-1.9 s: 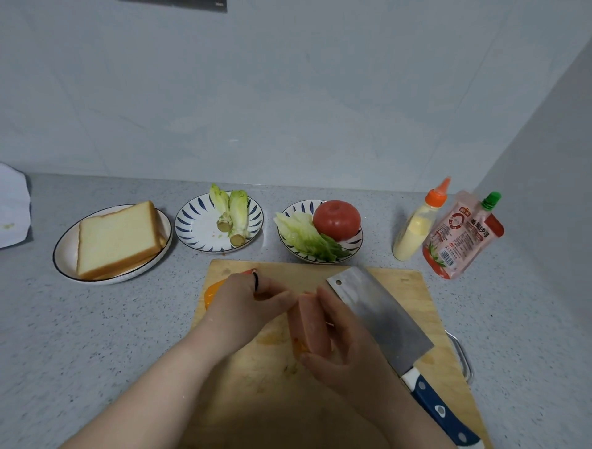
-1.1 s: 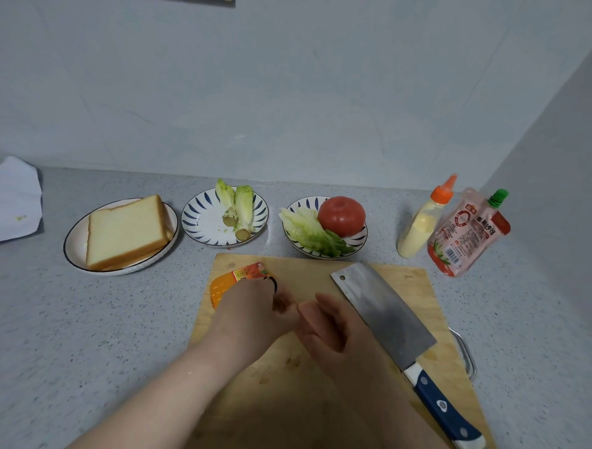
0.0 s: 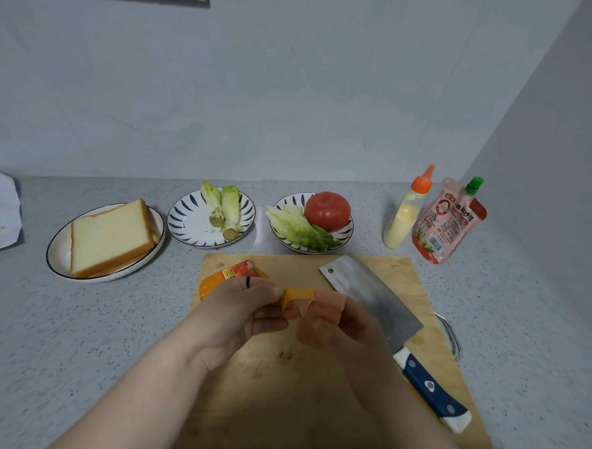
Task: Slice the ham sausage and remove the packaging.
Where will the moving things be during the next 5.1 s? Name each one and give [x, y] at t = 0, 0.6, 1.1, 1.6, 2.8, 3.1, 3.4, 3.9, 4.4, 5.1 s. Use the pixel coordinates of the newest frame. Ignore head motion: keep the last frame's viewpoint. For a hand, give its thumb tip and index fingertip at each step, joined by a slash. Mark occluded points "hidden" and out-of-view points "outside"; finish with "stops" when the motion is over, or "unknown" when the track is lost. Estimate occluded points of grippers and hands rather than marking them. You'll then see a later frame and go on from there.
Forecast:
pink ham chunk: [322, 317] [369, 297] [337, 302] [298, 327] [281, 325] [285, 328] stops
orange wrapper strip: [298, 295] [297, 308] [281, 304] [286, 308] [233, 341] [249, 328] [274, 305] [287, 269] [321, 285] outside
ham sausage in orange packaging: [228, 278] [228, 278] [228, 278] [228, 278] [228, 278] [228, 278] [238, 284] [199, 223] [196, 213] hidden
left hand: [282, 289]/[292, 304] [268, 315]/[269, 322] [271, 308]/[276, 268] [285, 280]/[288, 277] [233, 304]/[220, 303] [256, 291]/[259, 294] [247, 304]/[227, 253] [209, 235]/[181, 211] [210, 211]/[183, 197] outside
right hand: [302, 318]/[301, 313] [385, 279]/[357, 271] [330, 301]/[333, 291] [285, 343]/[292, 320] [269, 318]/[283, 300] [246, 322]/[248, 332] [273, 296]/[270, 303] [288, 265]/[282, 268] [324, 279]/[316, 282] outside

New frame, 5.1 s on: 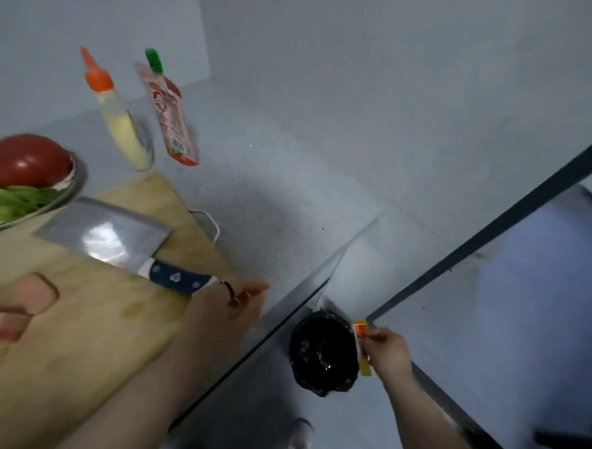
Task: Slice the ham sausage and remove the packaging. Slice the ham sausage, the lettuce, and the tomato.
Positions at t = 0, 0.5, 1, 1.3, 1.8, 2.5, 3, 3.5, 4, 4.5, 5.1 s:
pink ham chunk: [11, 326] [11, 326] [11, 326] [11, 326] [3, 322] outside outside [4, 317] stops
orange wrapper strip: [362, 346] [356, 336] hidden hidden hidden hidden hidden hidden hidden hidden hidden
cleaver with blue handle: [111, 236] [111, 236] [111, 236] [116, 236] [133, 238] [22, 274] [13, 273] outside outside outside outside
left hand: [261, 293]/[269, 289] [273, 286]/[302, 271] [137, 280]/[148, 271] outside [7, 321]/outside outside outside outside outside outside outside
right hand: [361, 334]/[362, 342] [362, 333]/[359, 327] [311, 247]/[298, 244] [129, 280]/[128, 250] [129, 287]/[131, 240] outside outside outside outside outside outside

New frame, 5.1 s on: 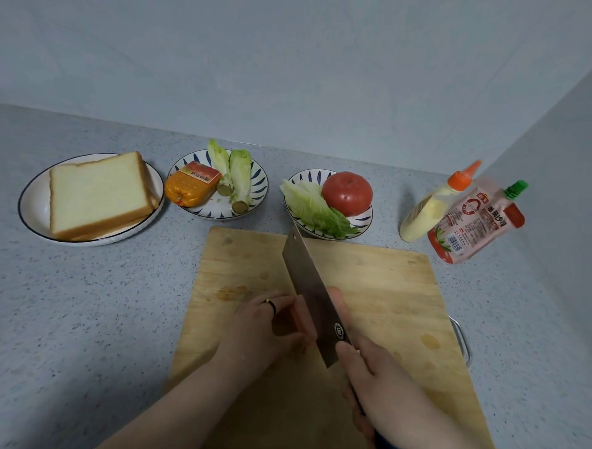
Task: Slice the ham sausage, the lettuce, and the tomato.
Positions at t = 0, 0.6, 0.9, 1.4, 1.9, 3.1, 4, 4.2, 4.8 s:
pink ham chunk: [303, 318] [304, 321] [305, 323] [305, 323] [305, 324] [304, 322] [304, 330] stops
cleaver with blue handle: [314, 296] [312, 296] [323, 286] [323, 291] [326, 304] [317, 295] [320, 290] [319, 291] [313, 299]
left hand: [311, 325]/[300, 278] [311, 328]/[301, 280] [310, 329]/[299, 280] [311, 331]/[296, 280] [310, 327]/[295, 278] [309, 332]/[298, 284] [296, 292]/[285, 323] [297, 293]/[290, 323] [295, 292]/[286, 321]
right hand: [332, 332]/[319, 330] [327, 337]/[314, 328] [343, 319]/[334, 328] [347, 329]/[343, 354] [349, 340]/[349, 359] [339, 327]/[339, 361] [341, 327]/[341, 358] [338, 328]/[335, 359] [333, 328]/[334, 357]

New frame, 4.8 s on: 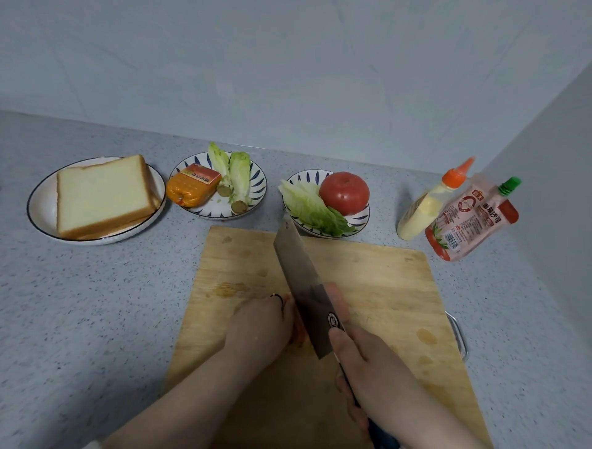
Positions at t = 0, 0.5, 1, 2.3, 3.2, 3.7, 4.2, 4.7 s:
pink ham chunk: [297, 324] [296, 324] [298, 324] [312, 322] [335, 316] [326, 327] [323, 318] [328, 313]
cleaver with blue handle: [307, 292] [298, 284] [294, 286] [313, 291] [264, 294] [338, 298] [407, 313] [383, 340]
left hand: [291, 287]/[283, 315] [292, 287]/[282, 308] [291, 287]/[282, 305] [279, 279]/[273, 310] [334, 311]/[310, 319] [284, 265]/[305, 263] [324, 350]/[289, 273] [343, 324]/[308, 265]
right hand: [327, 319]/[327, 347] [319, 307]/[310, 308] [312, 319]/[307, 302] [326, 337]/[329, 327] [312, 348]/[315, 326] [364, 349]/[376, 376] [419, 357]/[417, 386] [391, 392]/[392, 420]

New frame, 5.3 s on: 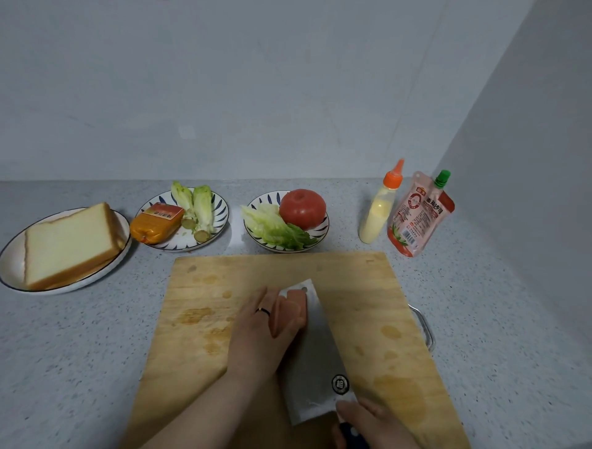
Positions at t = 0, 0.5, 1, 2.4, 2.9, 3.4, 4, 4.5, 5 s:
pink ham chunk: [289, 312] [358, 274] [364, 264] [331, 273] stops
cleaver with blue handle: [314, 359] [380, 310] [390, 300] hidden [346, 264] [359, 263] [312, 321] [309, 315] [250, 337]
bunch of lettuce leaves: [277, 228] [277, 228] [277, 228] [284, 231] [283, 237] [270, 247] [257, 328] [252, 335] [241, 339]
pink ham slice: [297, 300] [362, 266] [365, 256] [366, 267] stops
left hand: [299, 312]/[273, 278] [361, 272]/[350, 252] [375, 268]/[352, 244] [265, 226]/[285, 198] [263, 229]/[266, 225] [250, 237]/[248, 238] [258, 355]/[238, 281] [234, 326]/[240, 304] [219, 327]/[226, 315]
right hand: [326, 404]/[328, 429] [390, 346]/[399, 370] [399, 338]/[403, 356] unknown

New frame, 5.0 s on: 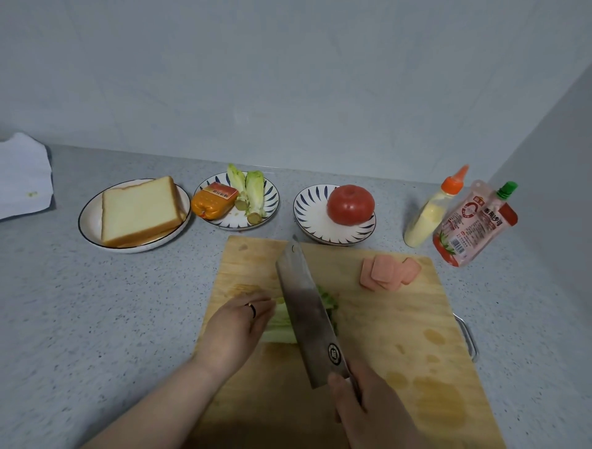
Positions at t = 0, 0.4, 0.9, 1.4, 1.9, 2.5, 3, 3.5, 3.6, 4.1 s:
cleaver with blue handle: [310, 317] [309, 315] [304, 307] [300, 314] [298, 305] [305, 277] [306, 325] [316, 305] [338, 304] [390, 323]
bunch of lettuce leaves: [289, 319] [291, 320] [289, 321] [292, 319] [291, 317] [280, 324] [276, 305] [288, 289] [310, 290] [319, 315]
left hand: [271, 305]/[277, 294] [271, 301]/[275, 291] [278, 323]/[286, 292] [277, 320]/[284, 294] [271, 347]/[277, 324] [278, 337]/[285, 289] [264, 310]/[265, 281] [282, 288]/[283, 266] [305, 286]/[308, 262] [328, 351]/[336, 306]
right hand: [328, 355]/[331, 368] [321, 348]/[325, 365] [315, 339]/[315, 342] [306, 348]/[311, 349] [308, 338]/[312, 341] [314, 314]/[309, 317] [318, 359]/[322, 375] [320, 347]/[314, 362] [342, 347]/[335, 358] [396, 370]/[384, 374]

